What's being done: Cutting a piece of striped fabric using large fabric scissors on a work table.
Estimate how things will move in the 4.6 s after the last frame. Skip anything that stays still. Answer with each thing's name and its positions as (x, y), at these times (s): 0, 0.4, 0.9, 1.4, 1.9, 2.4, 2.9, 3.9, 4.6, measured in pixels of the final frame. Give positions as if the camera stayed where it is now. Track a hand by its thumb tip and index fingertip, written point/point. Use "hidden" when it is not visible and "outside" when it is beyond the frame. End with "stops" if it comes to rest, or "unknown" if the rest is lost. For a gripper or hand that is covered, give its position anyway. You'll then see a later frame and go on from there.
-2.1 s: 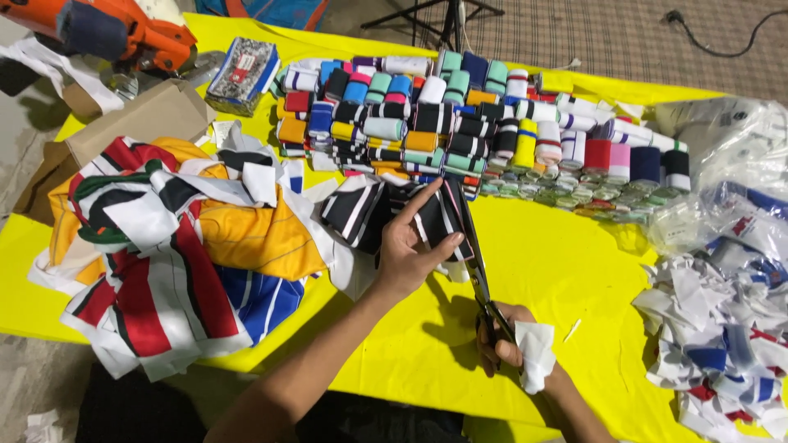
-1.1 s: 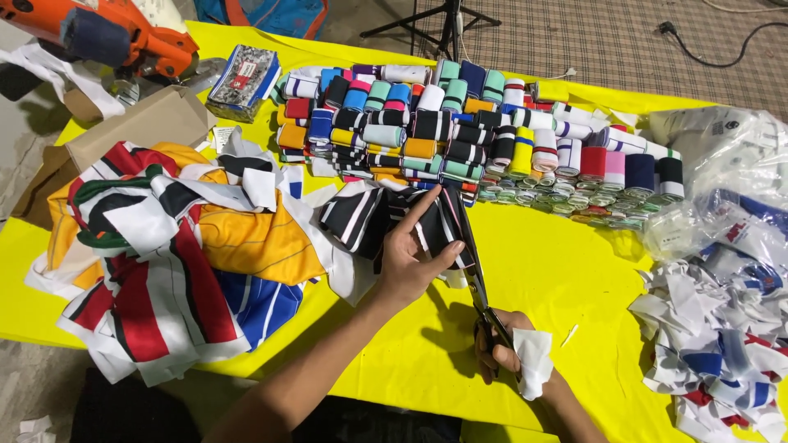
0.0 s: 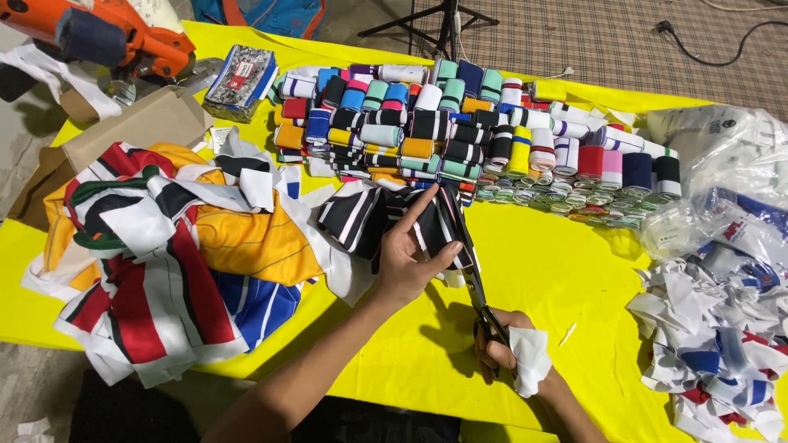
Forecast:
right hand: (491, 349)/(484, 351) (497, 352)/(485, 349) (489, 349)/(484, 349) (480, 342)/(488, 347) (494, 351)/(488, 351) (495, 353)/(486, 349) (476, 339)/(487, 346) (499, 358)/(483, 353) (495, 357)/(483, 351)

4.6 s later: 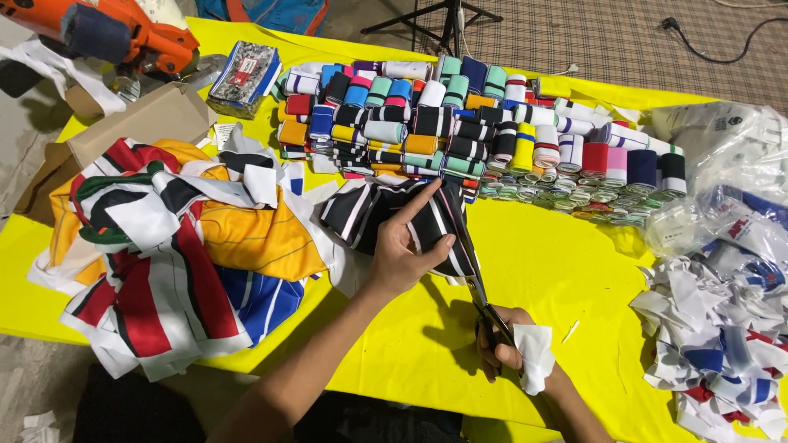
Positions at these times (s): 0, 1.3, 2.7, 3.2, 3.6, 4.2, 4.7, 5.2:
large black fabric scissors: (477, 287) (475, 286) (477, 287) (478, 288) (479, 288) (470, 263) (462, 244) (466, 247)
black fabric with white stripes: (398, 220) (398, 223) (399, 224) (399, 225) (398, 226) (400, 209) (397, 194) (395, 196)
left hand: (452, 241)/(438, 185) (454, 243)/(437, 183) (456, 249)/(440, 185) (456, 251)/(439, 183) (455, 251)/(438, 183) (450, 187)/(448, 144) (447, 194)/(436, 132) (443, 204)/(434, 138)
right hand: (498, 353)/(485, 348) (481, 345)/(486, 346) (481, 340)/(489, 345) (484, 342)/(487, 344) (484, 341)/(488, 345) (456, 312)/(475, 314) (455, 299)/(465, 312) (469, 301)/(478, 314)

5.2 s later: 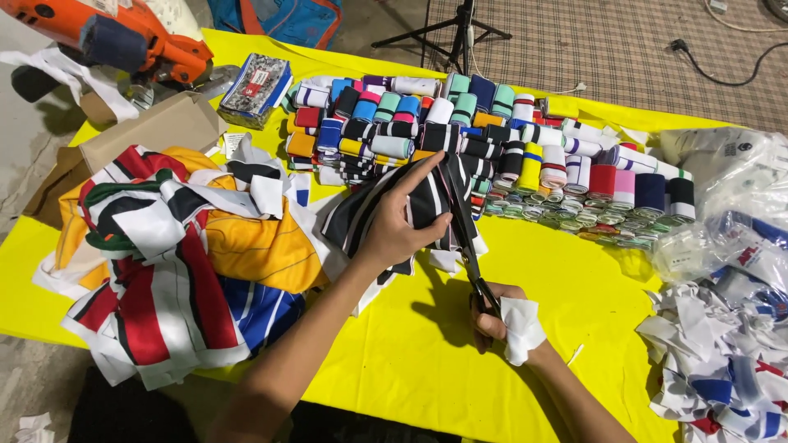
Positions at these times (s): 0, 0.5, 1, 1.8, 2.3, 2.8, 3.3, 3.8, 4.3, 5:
left hand: (449, 222)/(443, 155) (450, 224)/(444, 158) (453, 230)/(442, 156) (438, 205)/(438, 160) (437, 201)/(432, 158) (446, 210)/(439, 163) (447, 218)/(444, 166) stops

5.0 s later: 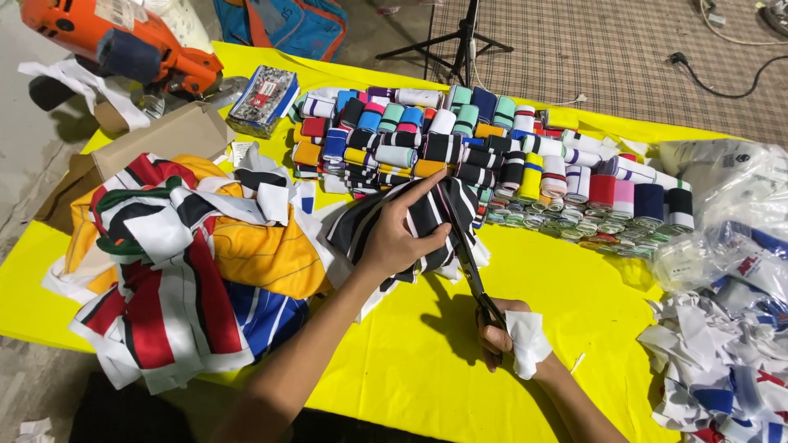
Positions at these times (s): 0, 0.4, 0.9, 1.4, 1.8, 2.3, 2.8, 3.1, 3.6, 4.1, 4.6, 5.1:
right hand: (486, 332)/(487, 338) (483, 327)/(490, 337) (475, 322)/(487, 338) (473, 322)/(494, 336) (484, 329)/(488, 337) (484, 329)/(487, 338) (481, 326)/(487, 338) (490, 330)/(487, 337) (479, 328)/(488, 338) (476, 328)/(487, 339) (480, 327)/(487, 338) (488, 329)/(491, 339)

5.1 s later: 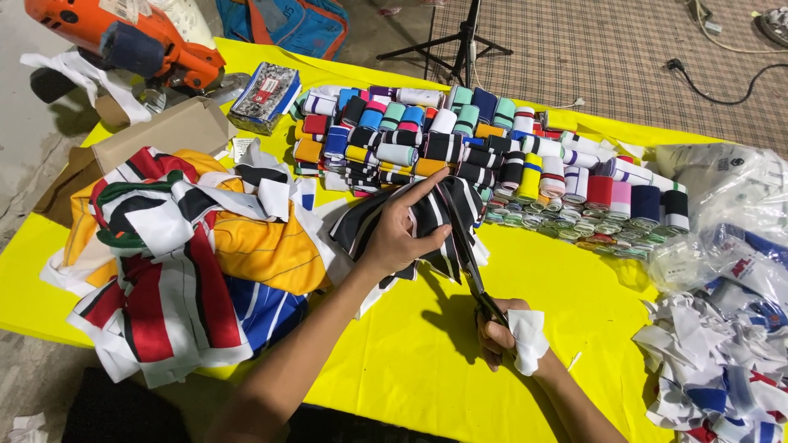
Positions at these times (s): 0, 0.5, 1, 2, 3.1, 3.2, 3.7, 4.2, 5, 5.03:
left hand: (448, 229)/(448, 172) (448, 230)/(448, 173) (448, 221)/(445, 167) (448, 223)/(445, 178) (451, 228)/(446, 171) (451, 229)/(446, 172) (453, 230)/(447, 172) (452, 231)/(447, 173) (437, 203)/(440, 174) (437, 203)/(438, 173)

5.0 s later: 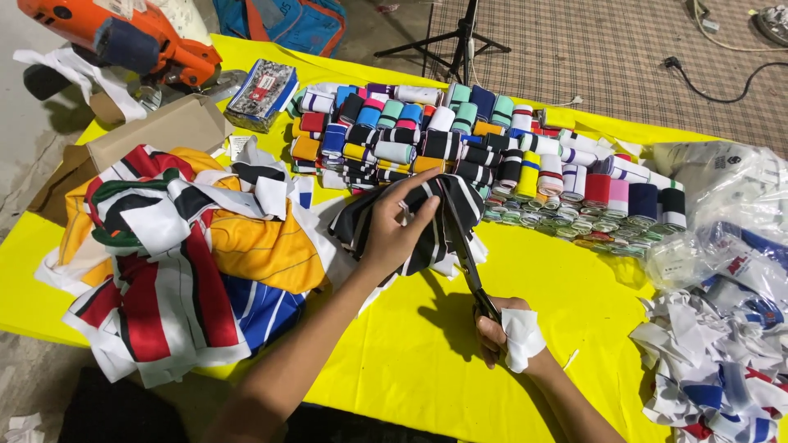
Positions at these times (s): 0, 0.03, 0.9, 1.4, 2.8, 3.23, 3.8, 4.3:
large black fabric scissors: (473, 276) (473, 276) (472, 274) (473, 274) (476, 286) (497, 274) (493, 267) (489, 269)
left hand: (435, 200)/(439, 172) (435, 201)/(437, 171) (449, 221)/(443, 171) (449, 221)/(442, 169) (385, 170)/(390, 169) (399, 192)/(420, 159) (424, 208)/(430, 245) (438, 212)/(432, 228)
right hand: (474, 317)/(491, 335) (476, 319)/(490, 336) (472, 320)/(484, 333) (474, 318)/(486, 334) (501, 336)/(521, 353) (535, 321)/(526, 339) (529, 312)/(519, 334) (518, 315)/(508, 333)

